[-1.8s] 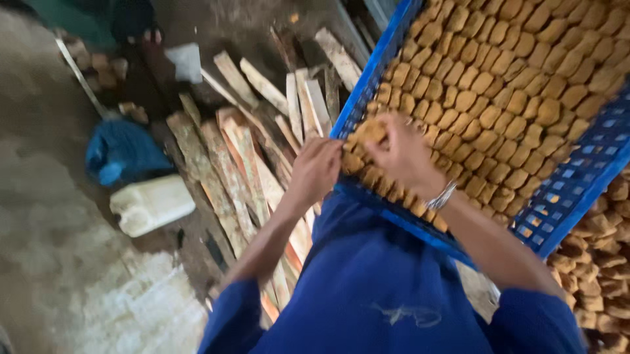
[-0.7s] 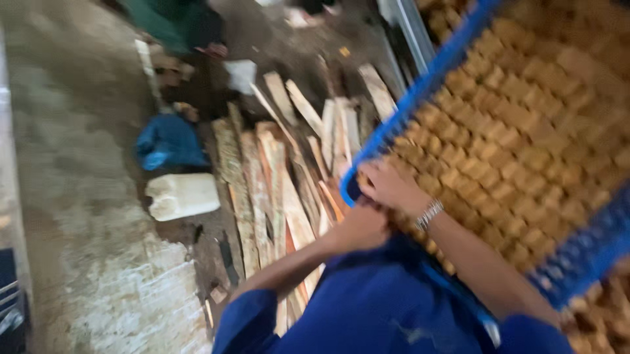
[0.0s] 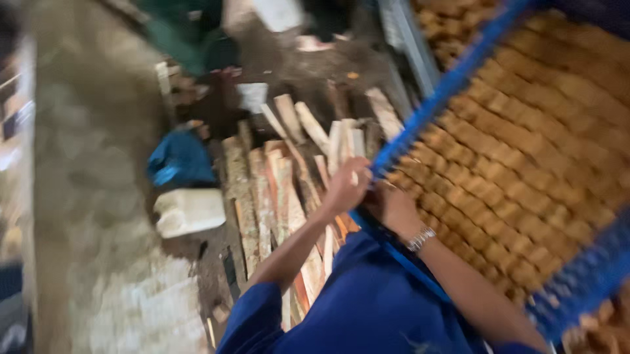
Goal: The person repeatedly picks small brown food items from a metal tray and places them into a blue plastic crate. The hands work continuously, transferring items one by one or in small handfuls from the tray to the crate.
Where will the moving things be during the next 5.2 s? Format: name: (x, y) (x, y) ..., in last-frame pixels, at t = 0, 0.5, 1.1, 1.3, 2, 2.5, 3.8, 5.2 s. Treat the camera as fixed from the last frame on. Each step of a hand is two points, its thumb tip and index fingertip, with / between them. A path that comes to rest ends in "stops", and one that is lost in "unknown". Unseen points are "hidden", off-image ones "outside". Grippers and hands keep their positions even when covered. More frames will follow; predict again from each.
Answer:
blue plastic crate: (522, 162) (473, 131) (471, 115) (466, 113) (464, 118) (465, 121) (505, 145) (506, 128)
handful of fried tofu cubes: hidden hidden hidden hidden (593, 263) (626, 253) outside (460, 238)
left hand: (368, 175)/(368, 167) (386, 131)/(377, 123) (407, 127)/(393, 117) (401, 125)/(387, 116) (394, 127)/(379, 117) (391, 124)/(378, 115) (503, 218)/(507, 206) (463, 245)/(470, 233)
right hand: (369, 207)/(375, 192) (492, 239)/(492, 228) outside (628, 275)/outside (597, 263)/outside (619, 250)/outside outside (500, 263)/(501, 255)

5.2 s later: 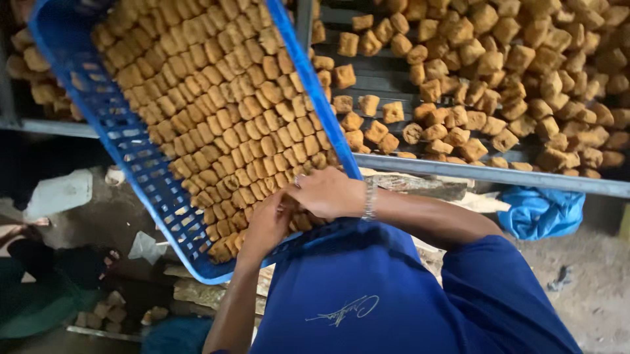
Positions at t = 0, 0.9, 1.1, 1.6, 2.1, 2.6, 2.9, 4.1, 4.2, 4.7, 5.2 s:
blue plastic crate: (202, 118) (216, 117) (215, 115) (215, 117) (210, 113) (214, 114) (216, 114) (219, 110) (221, 113) (230, 141) (236, 143)
handful of fried tofu cubes: (300, 192) (320, 187) (320, 187) (320, 187) (320, 187) (320, 187) (320, 187) (320, 187) (320, 187) hidden hidden
handful of fried tofu cubes: hidden (369, 110) (352, 124) (397, 55) (421, 47) (410, 45) (388, 49) (347, 4) outside (241, 202) (257, 205)
left hand: (291, 206)/(289, 191) (298, 205)/(287, 187) (298, 205)/(287, 188) (298, 205)/(289, 191) (296, 203)/(286, 187) (294, 204)/(285, 189) (295, 203)/(286, 186) (294, 207)/(282, 196) (293, 203)/(281, 199) (272, 244)/(268, 236) (216, 222)/(218, 214)
right hand: (311, 196)/(308, 187) (369, 137)/(373, 117) (357, 128)/(354, 123) (398, 57)/(419, 30) (408, 60)/(423, 38) (393, 53)/(405, 31) (386, 68)/(384, 41) (353, 26)/outside (341, 17)/outside (247, 210)/(217, 205) (258, 211)/(259, 200)

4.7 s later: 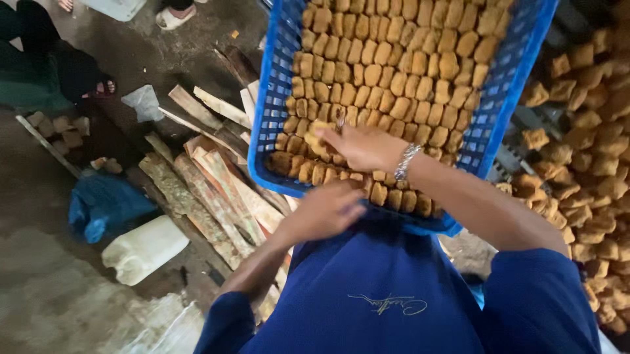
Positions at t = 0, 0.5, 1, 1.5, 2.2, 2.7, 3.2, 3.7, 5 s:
blue plastic crate: (394, 84) (377, 86) (369, 60) (351, 39) (385, 64) (395, 72) (383, 50) (390, 33) (354, 29)
handful of fried tofu cubes: (321, 138) (320, 149) (301, 131) (339, 162) stops
handful of fried tofu cubes: hidden hidden hidden hidden (545, 139) (291, 120) (268, 136) (315, 157) (315, 157)
left hand: (357, 197)/(354, 187) (301, 141)/(302, 135) (298, 152)/(300, 145) (299, 148)/(294, 129) (313, 149)/(308, 141) (317, 183)/(309, 162) (311, 186)/(302, 166) (314, 135)/(304, 126) (287, 77)/(273, 63)
right hand: (345, 152)/(321, 129) (338, 158)/(342, 148) (310, 158)/(309, 145) (602, 157)/(604, 154) (542, 142)/(551, 125) (297, 137)/(296, 123) (267, 146)/(259, 137) (597, 148)/(596, 144) (584, 176)/(589, 167)

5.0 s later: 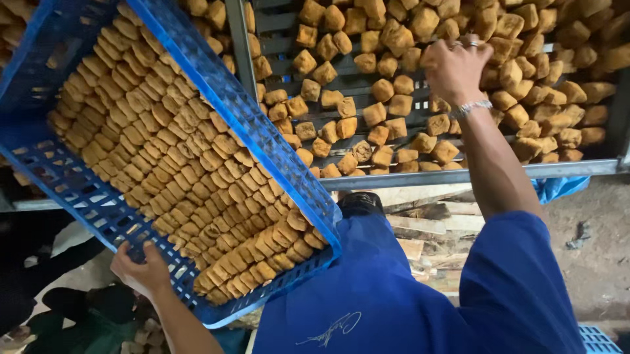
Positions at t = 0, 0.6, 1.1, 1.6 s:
blue plastic crate: (162, 162) (157, 167) (167, 171) (172, 181)
handful of fried tofu cubes: hidden (408, 113) (405, 126) (376, 106)
right hand: (435, 72)/(431, 62) (415, 121)/(414, 105) (397, 133)/(408, 119) (358, 125)/(374, 103)

